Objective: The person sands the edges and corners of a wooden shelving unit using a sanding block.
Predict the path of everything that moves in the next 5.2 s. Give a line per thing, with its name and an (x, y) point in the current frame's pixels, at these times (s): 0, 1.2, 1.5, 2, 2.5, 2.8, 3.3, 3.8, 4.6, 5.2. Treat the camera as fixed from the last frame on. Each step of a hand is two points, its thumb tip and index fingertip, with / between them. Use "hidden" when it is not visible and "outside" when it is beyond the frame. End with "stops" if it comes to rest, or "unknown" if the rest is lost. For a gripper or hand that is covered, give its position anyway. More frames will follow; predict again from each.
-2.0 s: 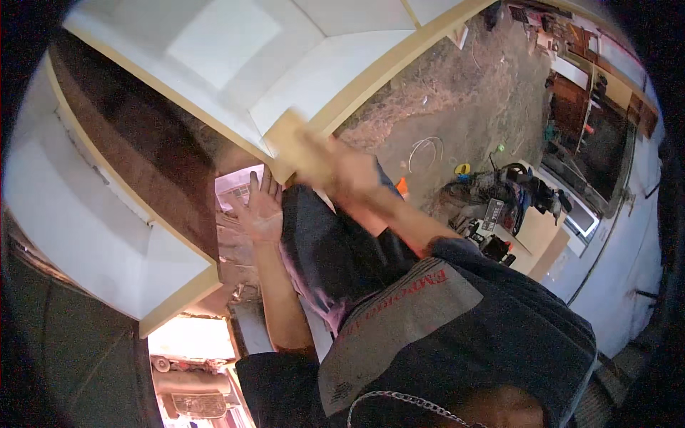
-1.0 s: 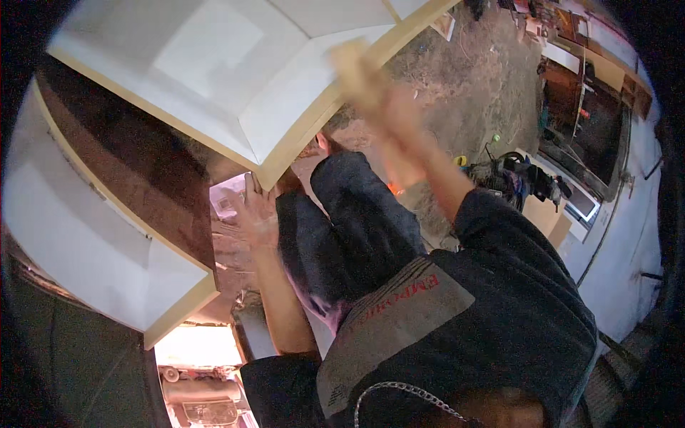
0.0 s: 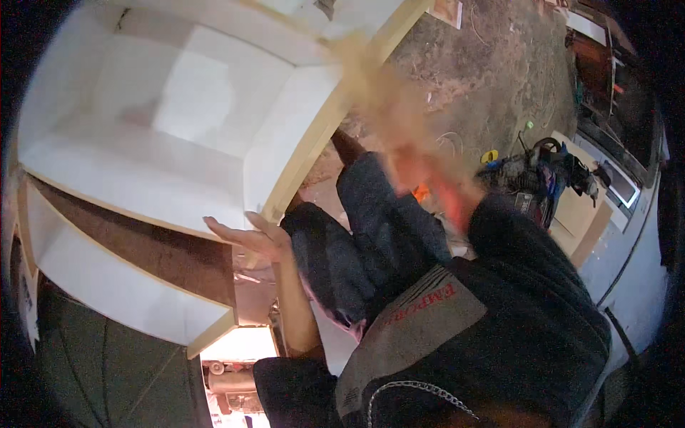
long wooden sanding block: (380, 107) (404, 73) (456, 21) (431, 39) (428, 49) (415, 58) (374, 127) (399, 73) (409, 67) (447, 10)
left hand: (254, 204)/(212, 211) (224, 209)/(214, 219) (221, 212)/(213, 221) (219, 215)/(213, 222) (220, 215)/(214, 220) (217, 213)/(212, 219) (222, 217)/(215, 217) (220, 205)/(221, 206) (290, 95)/(265, 105) (303, 78)/(263, 103)
right hand: (342, 151)/(338, 126) (378, 101)/(374, 79) (421, 43)/(418, 34) (424, 22)/(411, 20) (408, 51)/(405, 42) (401, 63)/(399, 53) (369, 138)/(353, 105) (387, 68)/(388, 60) (401, 63)/(390, 31) (435, 4)/outside

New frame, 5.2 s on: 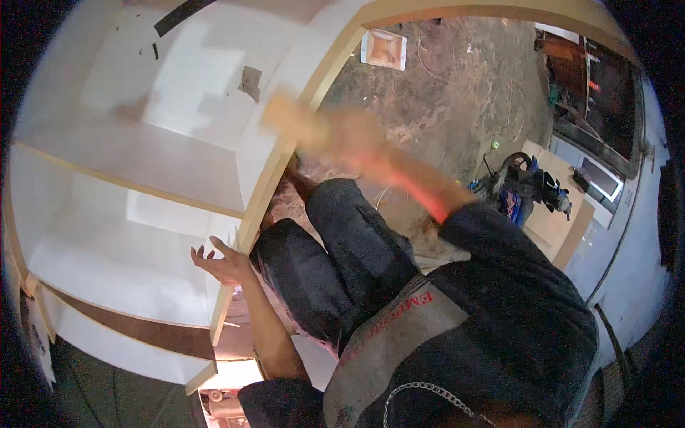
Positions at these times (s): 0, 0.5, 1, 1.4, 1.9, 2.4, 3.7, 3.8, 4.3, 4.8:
long wooden sanding block: (326, 134) (320, 151) (356, 108) (367, 78) (323, 144) (353, 104) hidden hidden (414, 269) hidden
left hand: (212, 233)/(193, 248) (214, 235)/(194, 245) (215, 234)/(195, 243) (217, 236)/(198, 242) (218, 238)/(200, 244) (212, 230)/(199, 236) (393, 223)/(385, 209) (411, 234)/(402, 219) (309, 230)/(303, 215) (234, 252)/(225, 232)
right hand: (310, 135)/(306, 101) (315, 164)/(305, 129) (326, 102)/(327, 63) (338, 104)/(332, 65) (313, 154)/(305, 118) (310, 116)/(320, 72) (400, 279)/(400, 269) (402, 282)/(402, 271) (416, 269)/(419, 256) (344, 315)/(351, 301)

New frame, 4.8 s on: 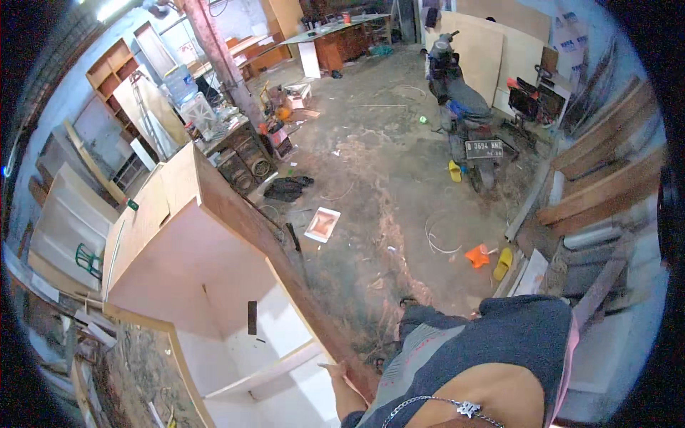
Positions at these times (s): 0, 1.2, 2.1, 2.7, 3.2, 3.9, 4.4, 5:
long wooden sanding block: hidden (383, 280) (390, 403) (383, 404) (388, 404) (371, 394) (367, 388) (369, 373)
left hand: (334, 353)/(330, 352) (368, 406)/(368, 411) (374, 419)/(371, 406) (385, 410)/(386, 396) (376, 415)/(378, 400) (380, 414)/(384, 401) (375, 416)/(380, 409) (397, 417)/(400, 417)
right hand: (464, 320)/(468, 307) (376, 287)/(368, 274) (388, 406)/(360, 397) (379, 411)/(360, 396) (388, 411)/(367, 400) (373, 406)/(354, 395) (365, 398)/(349, 386) (366, 383)/(357, 372)

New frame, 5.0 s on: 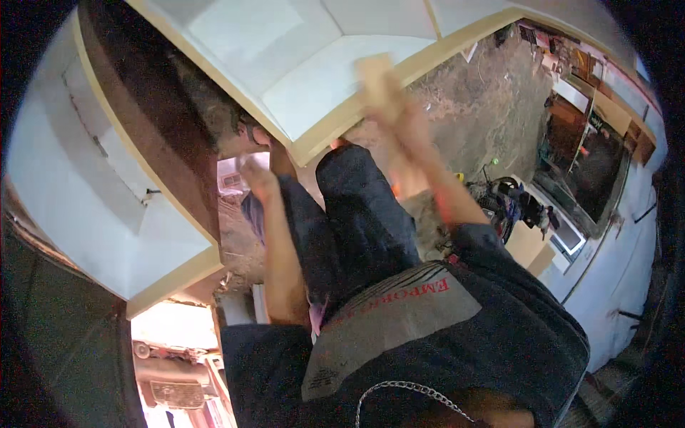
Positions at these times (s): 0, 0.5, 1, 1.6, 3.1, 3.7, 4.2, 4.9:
long wooden sanding block: (393, 125) (442, 98) (450, 88) (470, 73) (425, 92) (346, 153) (336, 163) (467, 82)
left hand: (254, 157)/(245, 156) (251, 139)/(229, 141) (255, 129)/(233, 151) (245, 137)/(234, 149) (258, 137)/(247, 139) (255, 157)/(264, 150) (276, 140)/(276, 136) (246, 133)/(229, 136)
right hand: (370, 118)/(380, 98) (420, 85)/(430, 72) (422, 80)/(431, 55) (456, 65)/(462, 36) (403, 79)/(414, 39) (322, 163)/(323, 99) (314, 178)/(309, 121) (453, 67)/(466, 51)

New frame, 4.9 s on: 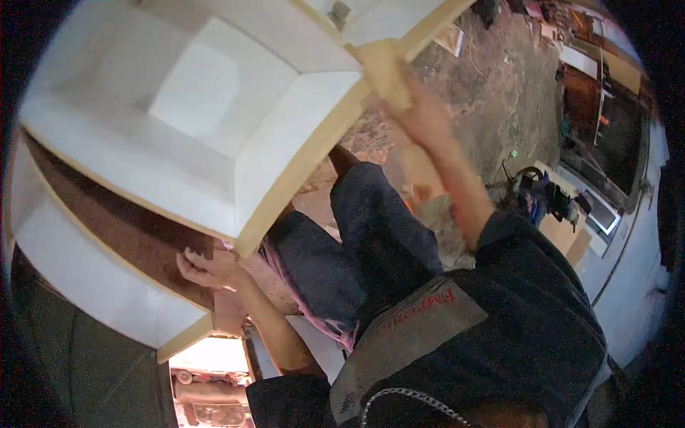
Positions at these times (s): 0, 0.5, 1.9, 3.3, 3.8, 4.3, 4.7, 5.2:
long wooden sanding block: (404, 120) (451, 71) (314, 200) (283, 260) (387, 113) (415, 79) (429, 68) (450, 56)
left hand: (189, 251)/(182, 251) (251, 154)/(231, 159) (231, 273)/(233, 258) (245, 256)/(234, 249) (217, 251)/(200, 257) (346, 89)/(309, 80) (329, 59)/(295, 66) (328, 66)/(293, 72)
right hand: (378, 109)/(396, 74) (424, 54)/(436, 43) (293, 208)/(285, 142) (270, 269)/(248, 224) (377, 110)/(383, 77) (407, 66)/(409, 37) (419, 62)/(414, 34) (444, 42)/(440, 17)

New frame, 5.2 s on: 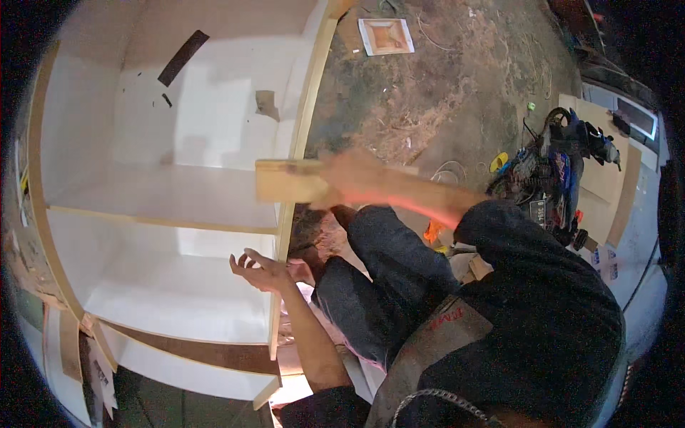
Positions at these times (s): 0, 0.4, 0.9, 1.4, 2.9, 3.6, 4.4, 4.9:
long wooden sanding block: (326, 183) (341, 99) (348, 96) (350, 68) (431, 249) hidden hidden hidden
left hand: (246, 245)/(232, 254) (244, 247)/(231, 255) (243, 247)/(231, 254) (243, 246)/(231, 252) (275, 239)/(246, 233) (290, 266)/(254, 253) (366, 150)/(346, 142) unknown
right hand: (311, 172)/(296, 135) (325, 127)/(305, 85) (323, 93)/(317, 49) (316, 92)/(310, 47) (423, 243)/(435, 218) (419, 284)/(416, 276) (452, 230)/(447, 225) (456, 210)/(450, 206)

